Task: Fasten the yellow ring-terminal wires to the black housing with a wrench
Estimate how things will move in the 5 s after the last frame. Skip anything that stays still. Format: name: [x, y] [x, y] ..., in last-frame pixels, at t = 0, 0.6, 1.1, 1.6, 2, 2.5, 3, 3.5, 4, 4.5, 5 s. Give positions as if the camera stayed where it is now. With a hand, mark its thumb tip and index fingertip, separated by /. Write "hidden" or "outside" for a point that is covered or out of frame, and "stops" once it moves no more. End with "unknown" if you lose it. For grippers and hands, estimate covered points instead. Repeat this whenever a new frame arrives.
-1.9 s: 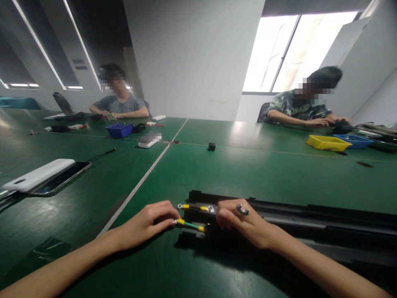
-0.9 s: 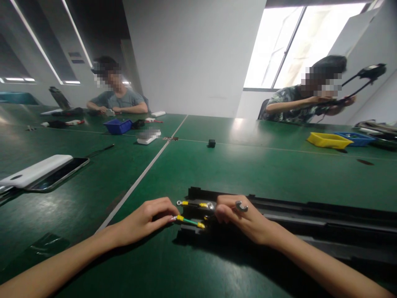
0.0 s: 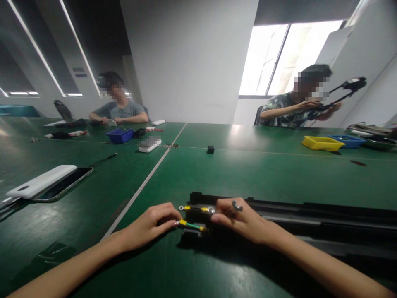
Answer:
small metal wrench: [235, 207] [227, 208] [228, 201] [231, 204] [230, 203] [231, 203] [234, 210] [233, 210] [235, 207] stops
right hand: [212, 214]/[226, 222] [200, 213]/[223, 223] [203, 204]/[218, 224] [204, 203]/[221, 225] [206, 203]/[222, 226] [206, 206]/[221, 226] [206, 209]/[225, 226] [205, 213]/[223, 231] [206, 208]/[222, 229] [208, 207]/[224, 229] [209, 205]/[222, 227]

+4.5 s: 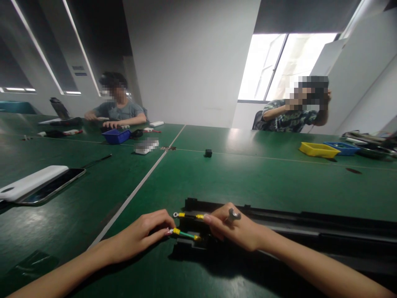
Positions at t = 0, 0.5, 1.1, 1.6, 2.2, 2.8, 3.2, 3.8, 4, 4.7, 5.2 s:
small metal wrench: [232, 216] [233, 215] [234, 215] [232, 217] [230, 225] [231, 226] [231, 225] stops
right hand: [203, 216]/[219, 240] [204, 214]/[217, 238] [204, 216]/[219, 240] [202, 224]/[217, 244] [201, 230]/[212, 245] [201, 229]/[215, 243] [202, 228]/[217, 244] [201, 229]/[218, 242] [201, 228]/[217, 244] [201, 226]/[220, 240] [202, 222]/[222, 236]

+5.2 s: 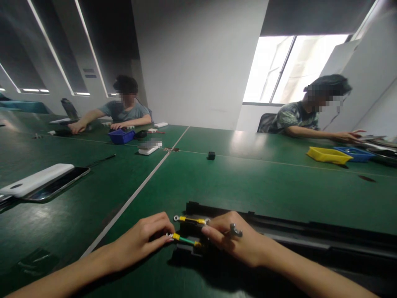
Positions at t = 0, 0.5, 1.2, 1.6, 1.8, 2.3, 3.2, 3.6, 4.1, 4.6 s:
small metal wrench: [234, 231] [235, 232] [235, 234] [234, 234] [235, 229] [234, 232] [236, 238] [238, 239] [235, 235] [238, 235]
right hand: [203, 229]/[223, 245] [202, 232]/[219, 252] [201, 235]/[219, 253] [202, 233]/[217, 253] [203, 228]/[219, 249] [202, 233]/[217, 252] [203, 234]/[218, 255] [204, 233]/[220, 255] [204, 232]/[216, 252] [205, 229]/[218, 249]

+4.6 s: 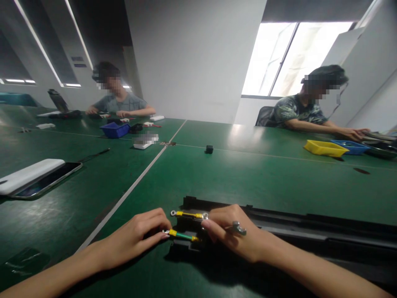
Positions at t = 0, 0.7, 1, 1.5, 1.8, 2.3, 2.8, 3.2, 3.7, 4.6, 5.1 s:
right hand: [202, 223]/[216, 243] [201, 229]/[216, 246] [202, 224]/[216, 245] [201, 229]/[216, 249] [201, 224]/[215, 244] [201, 229]/[214, 248] [199, 231]/[212, 248] [199, 232]/[213, 249] [199, 226]/[211, 243] [198, 229]/[208, 244] [198, 232]/[208, 246]

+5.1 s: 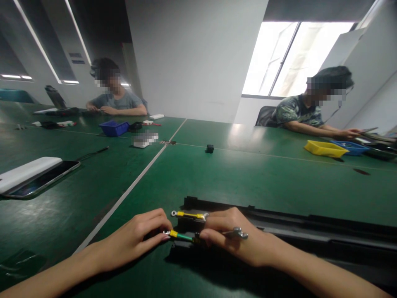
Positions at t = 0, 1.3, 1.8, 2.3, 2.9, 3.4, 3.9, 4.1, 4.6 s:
small metal wrench: [236, 233] [235, 228] [236, 226] [237, 225] [236, 227] [236, 227] [236, 225] [239, 224] [235, 225]
right hand: [200, 233]/[209, 247] [202, 225]/[214, 245] [203, 225]/[215, 247] [203, 226]/[213, 244] [204, 226]/[217, 246] [202, 227]/[214, 245] [202, 232]/[213, 248] [205, 223]/[216, 246] [202, 230]/[214, 248]

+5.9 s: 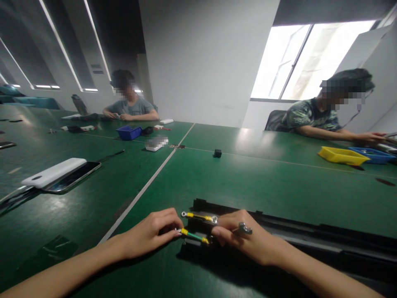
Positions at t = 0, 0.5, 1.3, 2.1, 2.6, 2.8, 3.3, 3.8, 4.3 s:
right hand: [212, 229]/[222, 249] [211, 240]/[221, 253] [212, 234]/[224, 251] [213, 227]/[227, 246] [211, 230]/[228, 249] [212, 229]/[228, 247] [213, 231]/[228, 249] [213, 234]/[228, 252] [213, 228]/[226, 247]

